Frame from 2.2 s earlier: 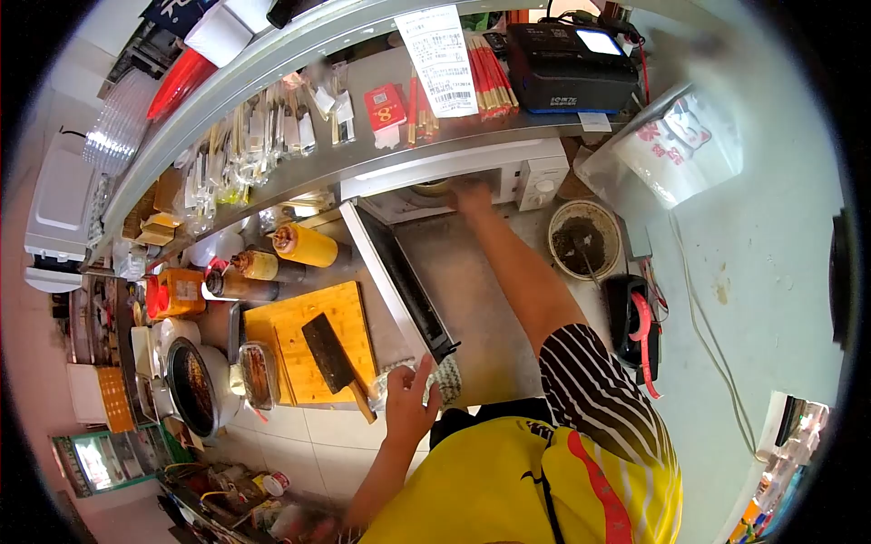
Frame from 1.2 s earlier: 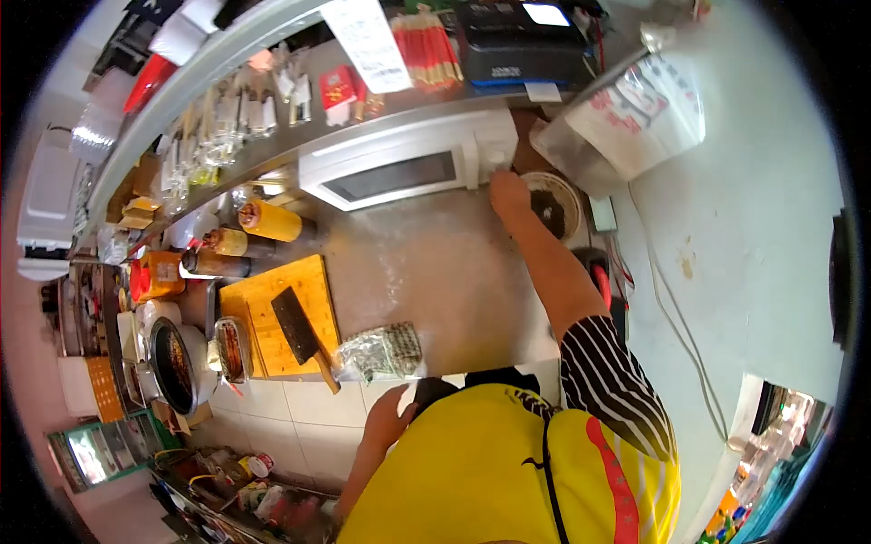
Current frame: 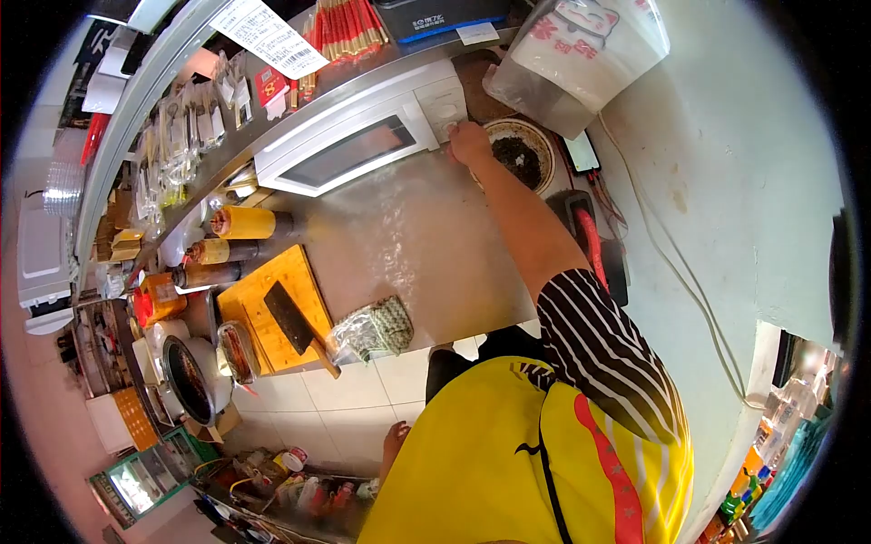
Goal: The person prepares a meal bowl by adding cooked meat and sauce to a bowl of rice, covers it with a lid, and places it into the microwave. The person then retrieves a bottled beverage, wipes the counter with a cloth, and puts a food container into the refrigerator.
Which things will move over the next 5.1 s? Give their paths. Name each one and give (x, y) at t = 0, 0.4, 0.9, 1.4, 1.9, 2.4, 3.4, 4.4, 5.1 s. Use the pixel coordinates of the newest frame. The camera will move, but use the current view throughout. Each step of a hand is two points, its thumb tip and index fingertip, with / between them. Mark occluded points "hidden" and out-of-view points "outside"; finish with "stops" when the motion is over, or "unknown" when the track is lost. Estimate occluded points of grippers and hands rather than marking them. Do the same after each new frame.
green soda bottle with yellow cap: hidden hidden hidden hidden (728, 508) (728, 508) (726, 511) (440, 383) (320, 281)
left hand: (409, 429)/(406, 422) (398, 424)/(395, 418) (389, 438)/(385, 431) (389, 419)/(382, 408) (403, 349)/(393, 340) (393, 333)/(390, 320) unknown
right hand: (449, 127)/(453, 144) (448, 128)/(459, 140) (448, 129)/(459, 135) (450, 136)/(460, 141) (547, 405)/(550, 406) (633, 499)/(635, 495) (731, 513)/(737, 512) (445, 403)/(448, 383) (322, 297)/(323, 279)

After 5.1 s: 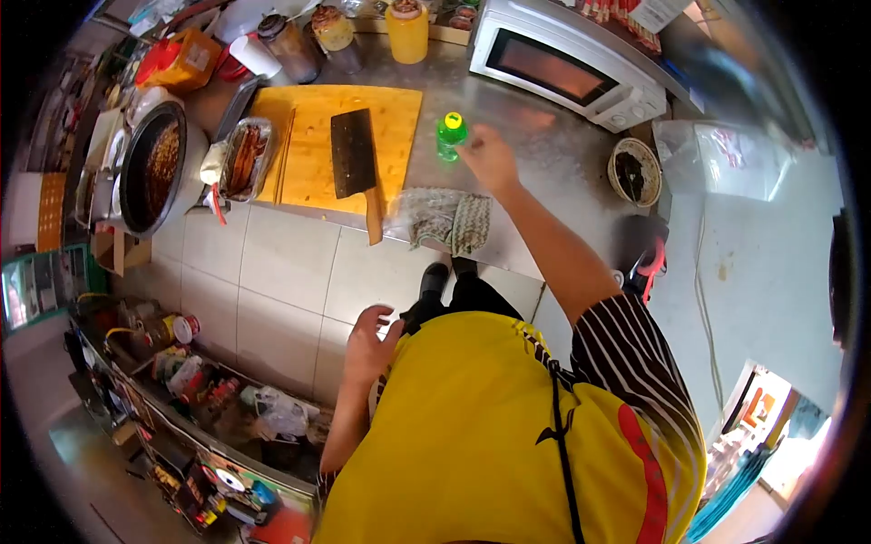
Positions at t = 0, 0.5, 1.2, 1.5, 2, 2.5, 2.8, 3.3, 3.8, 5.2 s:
green checked cloth: (446, 220) (448, 215) (455, 220) (450, 219) (450, 220) (426, 221) stops
gray rectangular container lid: (237, 107) (237, 107) (237, 107) (237, 107) (237, 107) (237, 107) (238, 112) (218, 119) (271, 156) (262, 158)
left hand: (399, 323)/(388, 312) (440, 233)/(435, 219) (447, 222)/(448, 210) (453, 228)/(457, 218) (408, 271)/(403, 264) (292, 284)/(292, 280) (238, 298)/(240, 296) (219, 289)/(220, 288) (213, 223)/(218, 221) (218, 189)/(225, 194)
right hand: (461, 149)/(473, 135) (463, 231)/(470, 219) (487, 229)/(491, 219) (490, 227)/(490, 215) (474, 231)/(467, 220) (267, 169)/(271, 164) (224, 142)/(224, 133) (184, 112)/(184, 107) (258, 111)/(261, 116) (242, 178)/(256, 179)

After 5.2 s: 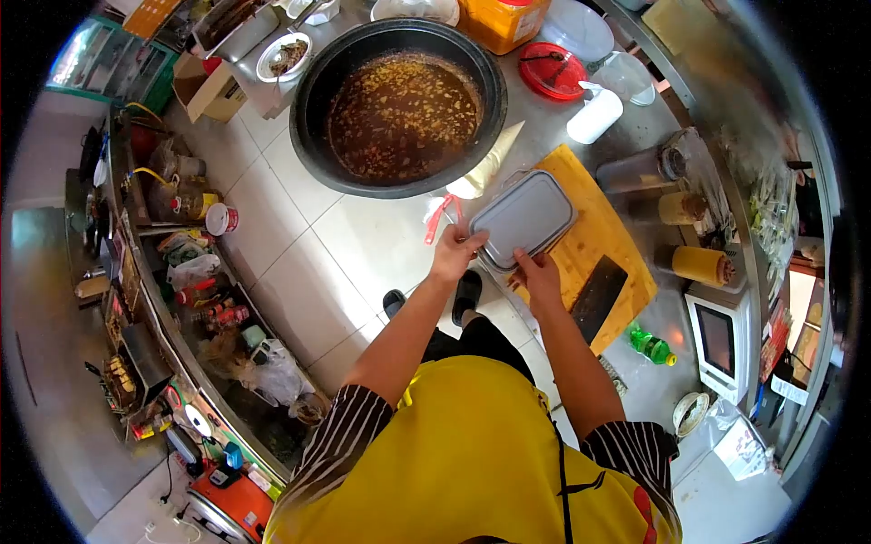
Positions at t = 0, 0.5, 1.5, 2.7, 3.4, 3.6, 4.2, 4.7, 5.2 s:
gray rectangular container lid: (521, 219) (522, 301) (418, 223) hidden hidden hidden hidden hidden hidden
rectangular metal meat container: (520, 228) (497, 303) (405, 227) hidden hidden hidden hidden hidden hidden
stainless steel refrigerator door: hidden (415, 221) (303, 238) (346, 201) (453, 241) hidden hidden hidden hidden
left hand: (486, 234)/(473, 232) (435, 291)/(436, 287) (261, 301)/(271, 289) (383, 315)/(374, 295) (479, 262)/(477, 253) (487, 273)/(481, 263) (597, 424)/(607, 416) (591, 415)/(587, 415) (599, 419)/(597, 414)
right hand: (519, 251)/(523, 257) (505, 339)/(515, 317) (411, 241)/(411, 235) (444, 342)/(449, 339) (532, 431)/(533, 429) (572, 428)/(578, 423) (598, 421)/(604, 412) (601, 419)/(601, 417) (603, 416)/(604, 416)

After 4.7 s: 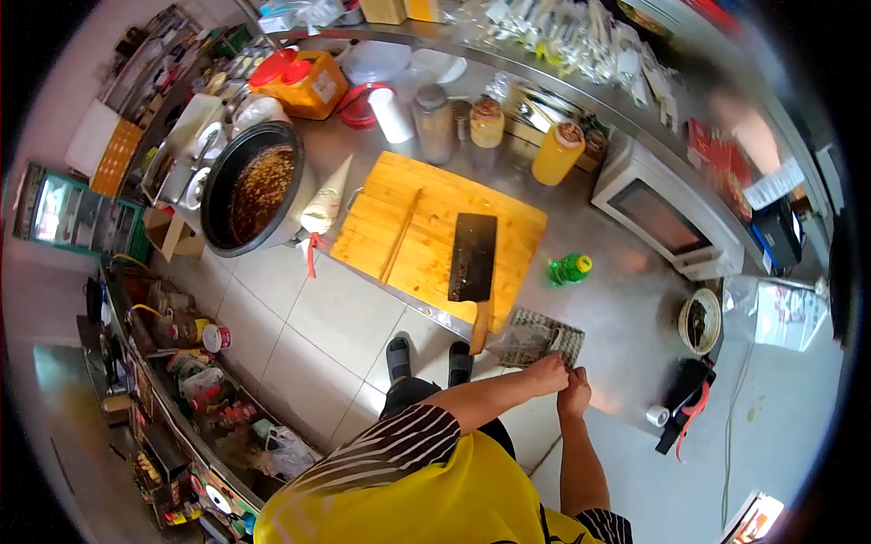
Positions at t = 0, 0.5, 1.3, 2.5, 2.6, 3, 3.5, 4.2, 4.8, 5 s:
green checked cloth: (543, 341) (541, 341) (528, 351) (528, 351) (528, 351) (528, 351) hidden hidden hidden hidden
large black pot of sauce: (256, 188) (256, 188) (256, 188) (256, 188) (256, 188) (256, 188) (254, 194) (234, 198) (205, 202) (196, 203)
left hand: (553, 379)/(549, 380) (554, 376)/(549, 372) (270, 388)/(266, 383) (290, 426)/(290, 424) (288, 421)/(289, 420) (250, 378)/(252, 376) (195, 226)/(206, 229) (175, 231)/(185, 231) (156, 247)/(165, 246) (146, 249)/(154, 246)
right hand: (566, 378)/(565, 375) (568, 374)/(571, 374) (439, 403)/(448, 406) unknown

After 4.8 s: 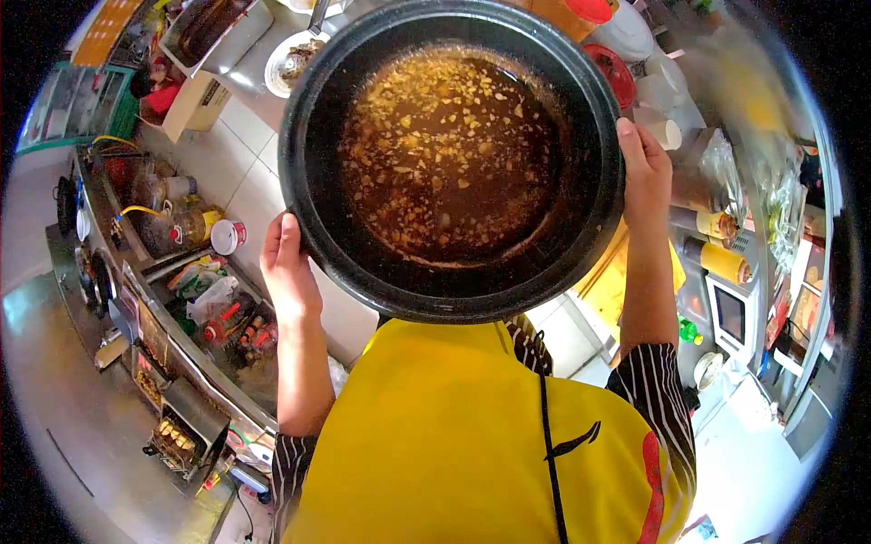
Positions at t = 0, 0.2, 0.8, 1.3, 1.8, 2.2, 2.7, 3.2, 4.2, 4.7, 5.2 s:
large black pot of sauce: (452, 158) (436, 155) (424, 178) (434, 163) (411, 177) (402, 170) (423, 161) (445, 169) (465, 135) stops
left hand: (283, 217)/(299, 209) (259, 226)/(275, 215) (243, 250)/(253, 239) (250, 241)/(261, 228) (201, 293)/(214, 272) (200, 294)/(210, 271) (215, 266)/(227, 246) (305, 218)/(315, 216) (353, 172)/(361, 178) stops

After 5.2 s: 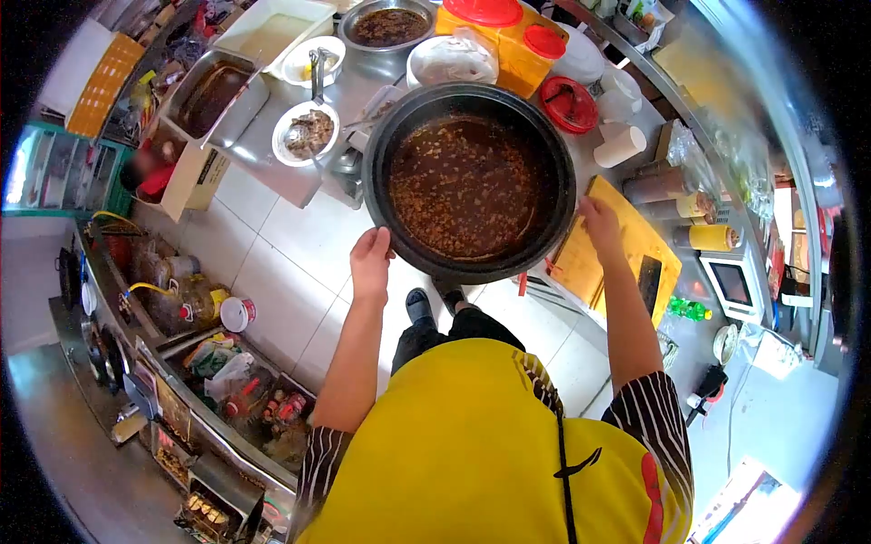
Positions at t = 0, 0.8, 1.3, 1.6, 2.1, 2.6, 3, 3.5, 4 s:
green checked cloth: (666, 351) (666, 351) (666, 351) (668, 357) (673, 354) (673, 354) (666, 365) (655, 379) (655, 379)
left hand: (385, 229)/(391, 232) (443, 339)/(438, 333) (609, 373)/(608, 358) (660, 391)/(663, 381) (659, 371)/(657, 369) (655, 389)/(657, 381) (562, 382)/(560, 375) (403, 436)/(397, 437) (358, 421)/(354, 417)
right hand: (582, 198)/(577, 204) (662, 329)/(622, 309) (656, 380)/(648, 379) (665, 379)/(669, 374) (673, 365)/(672, 364) (662, 360)/(667, 354) (666, 364)/(667, 363) (617, 385)/(621, 383) (493, 375)/(501, 371)

